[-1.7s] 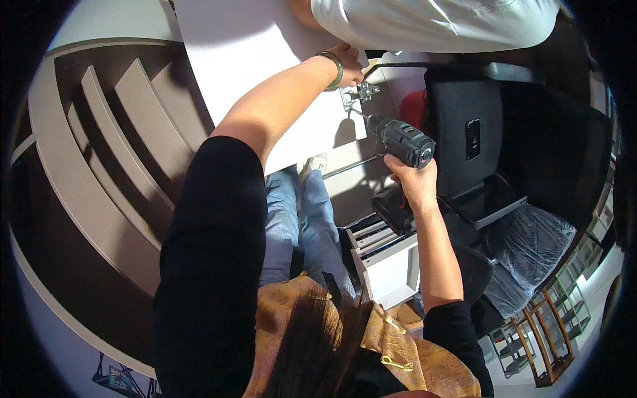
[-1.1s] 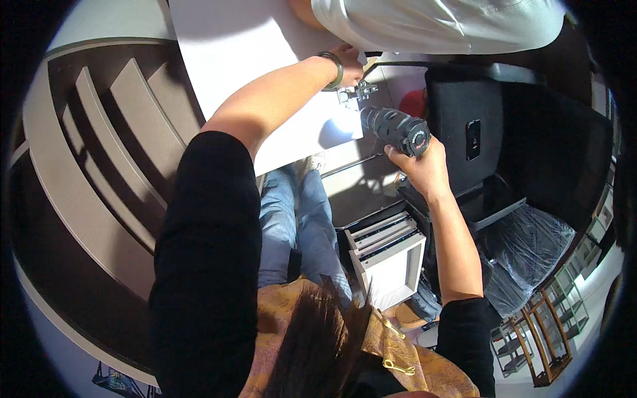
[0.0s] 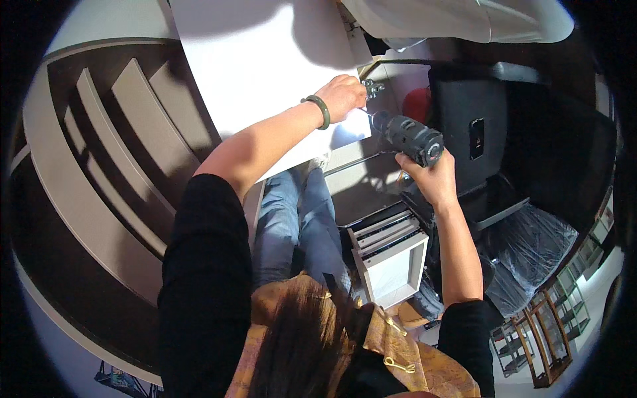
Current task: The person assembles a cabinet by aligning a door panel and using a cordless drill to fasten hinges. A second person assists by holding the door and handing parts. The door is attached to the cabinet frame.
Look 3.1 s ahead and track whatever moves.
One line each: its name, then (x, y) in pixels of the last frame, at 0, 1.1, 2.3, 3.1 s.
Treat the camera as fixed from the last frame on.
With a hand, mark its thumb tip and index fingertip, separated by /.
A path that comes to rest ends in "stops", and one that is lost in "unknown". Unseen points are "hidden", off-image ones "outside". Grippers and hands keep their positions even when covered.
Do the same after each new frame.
black cordless drill: (411, 139) (408, 109) (412, 109) (405, 144)
left hand: (350, 103)/(358, 105) (352, 76)/(358, 72) (342, 85)/(347, 84) (344, 90)/(348, 86)
right hand: (402, 159)/(411, 145) (395, 128)/(403, 114) (399, 129)/(409, 112) (386, 159)/(395, 146)

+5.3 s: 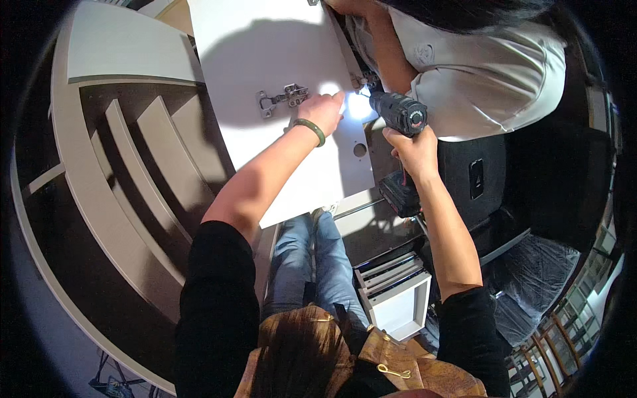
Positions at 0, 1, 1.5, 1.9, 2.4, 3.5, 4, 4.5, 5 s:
black cordless drill: (402, 113) (403, 88) (411, 91) (413, 93) (409, 93) (398, 64) (399, 69) (415, 99) (420, 162)
left hand: (338, 116)/(338, 97) (353, 88)/(358, 88) (357, 89)/(358, 89) (359, 93)/(359, 90) (339, 69)/(345, 71) (356, 104)/(353, 104) (350, 84)/(349, 78) (352, 69)/(350, 70) (364, 75)/(361, 71)
right hand: (388, 133)/(394, 132) (394, 106)/(398, 106) (399, 108)/(403, 113) (402, 111)/(405, 112) (396, 108)/(401, 106) (388, 83)/(392, 84) (390, 89)/(396, 89) (401, 119)/(407, 114) (405, 181)/(411, 169)

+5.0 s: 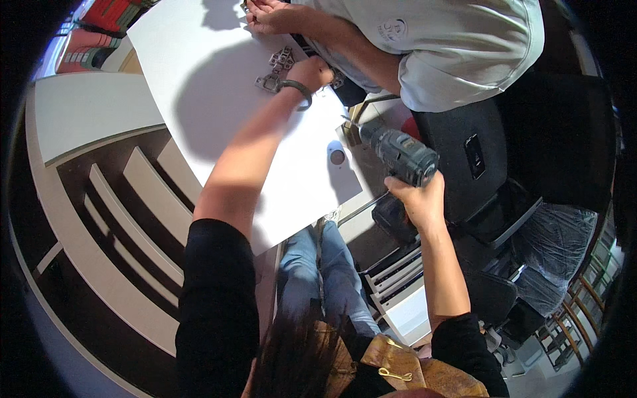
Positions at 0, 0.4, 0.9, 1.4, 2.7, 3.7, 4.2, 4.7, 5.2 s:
black cordless drill: (403, 155) (403, 181) (415, 193) (396, 201) (399, 215) (403, 211) (392, 209) (391, 190) (390, 186)
metal cabinet hinge: (335, 79) (347, 76) (356, 148) (348, 145) stops
left hand: (327, 71)/(323, 68) (339, 81)/(327, 76) (351, 156)/(340, 147) (329, 161)/(329, 144) (327, 152)/(333, 151) (326, 145)/(330, 140) (334, 155)/(342, 141) (335, 151)/(339, 139) (335, 149)/(333, 139)
right hand: (389, 181)/(394, 165) (387, 204)/(392, 189) (394, 215)/(402, 200) (382, 222)/(391, 207) (378, 238)/(391, 221) (386, 234)/(395, 218) (383, 230)/(393, 215) (389, 217)/(396, 194) (389, 210)/(395, 187)

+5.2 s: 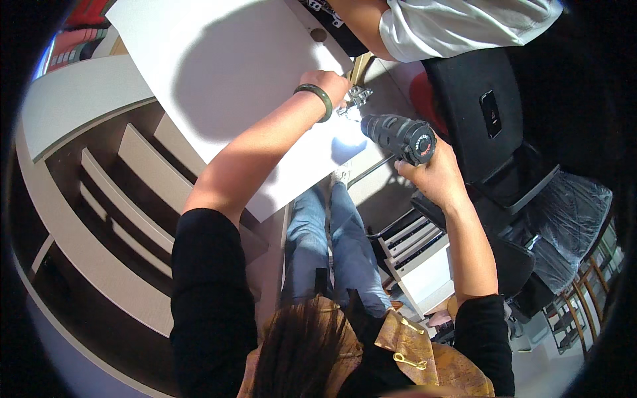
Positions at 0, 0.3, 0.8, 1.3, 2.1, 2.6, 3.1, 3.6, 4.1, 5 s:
black cordless drill: (403, 138) (402, 134) (428, 158) (419, 166) (422, 162) (415, 140) (405, 127) (383, 102) (380, 103) (408, 156)
left hand: (340, 103)/(338, 93) (340, 103)/(338, 91) (307, 97)/(314, 90) (331, 103)/(341, 98) (333, 95)/(346, 92) (335, 75)/(331, 69) (339, 82)/(336, 73) (334, 81)/(334, 71) (332, 81)/(331, 71) (333, 100)/(333, 71)
right hand: (403, 165)/(408, 139) (403, 163)/(407, 136) (414, 186)/(419, 165) (403, 193)/(414, 173) (405, 191)/(413, 168) (405, 167)/(410, 149) (401, 156)/(404, 131) (395, 128)/(394, 100) (393, 124)/(389, 98) (404, 179)/(410, 160)

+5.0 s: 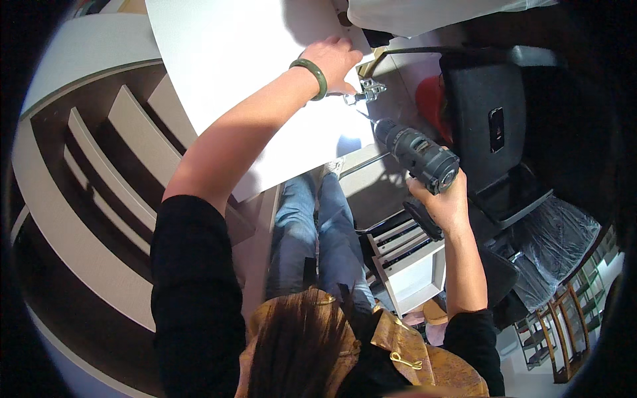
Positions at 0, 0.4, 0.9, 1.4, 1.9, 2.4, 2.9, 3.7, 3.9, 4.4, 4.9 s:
black cordless drill: (421, 157) (420, 151) (415, 145) (451, 152) (449, 156) (451, 157) (462, 154) (468, 165) (464, 161) (461, 165) (450, 165)
left hand: (348, 88)/(353, 58) (351, 87)/(354, 59) (352, 82)/(352, 59) (349, 63)/(354, 53) (364, 73)/(375, 65) (361, 74)/(363, 64) (372, 67)/(375, 58) outside outside outside outside
right hand: (414, 180)/(422, 162) (414, 178)/(421, 157) (413, 171)/(423, 149) (427, 175)/(440, 157) (427, 182)/(440, 161) (428, 182)/(440, 163) (437, 178)/(441, 150) (443, 179)/(450, 160) (439, 178)/(446, 159) (437, 181)/(443, 163) (428, 181)/(434, 163)

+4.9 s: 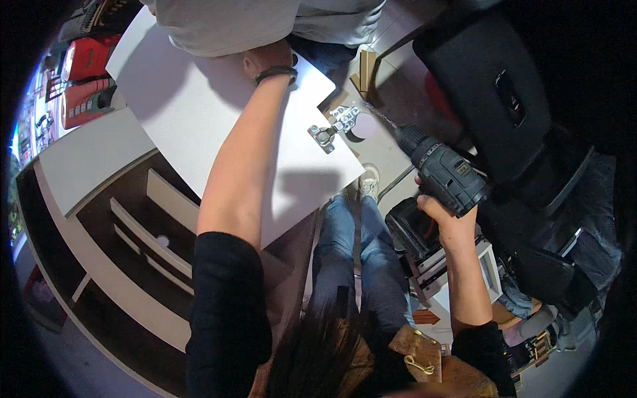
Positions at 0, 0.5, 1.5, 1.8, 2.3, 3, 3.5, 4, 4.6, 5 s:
black cordless drill: (446, 173) (447, 172) (435, 155) (408, 113) (363, 69) (333, 40) (335, 37) (369, 34) (404, 106) (407, 114)
metal cabinet hinge: hidden (300, 61) (305, 57) (308, 55) (316, 54) (319, 54) (315, 54) (294, 51) stops
left hand: (278, 28)/(267, 27) (292, 53)/(287, 52) (310, 53)/(314, 45) (314, 58)/(322, 48) (317, 59)/(322, 49) (320, 57)/(323, 45) (318, 54)/(319, 43) (260, 63)/(256, 47) (282, 85)/(280, 77) (292, 85)/(291, 77)
right hand: (422, 200)/(426, 176) (421, 197)/(426, 174) (408, 183)/(413, 158) (387, 150)/(388, 121) (363, 107)/(361, 91) (353, 68)/(358, 66) (354, 64)/(357, 54) (382, 80)/(380, 47) (390, 159)/(385, 116) (393, 167)/(388, 124)

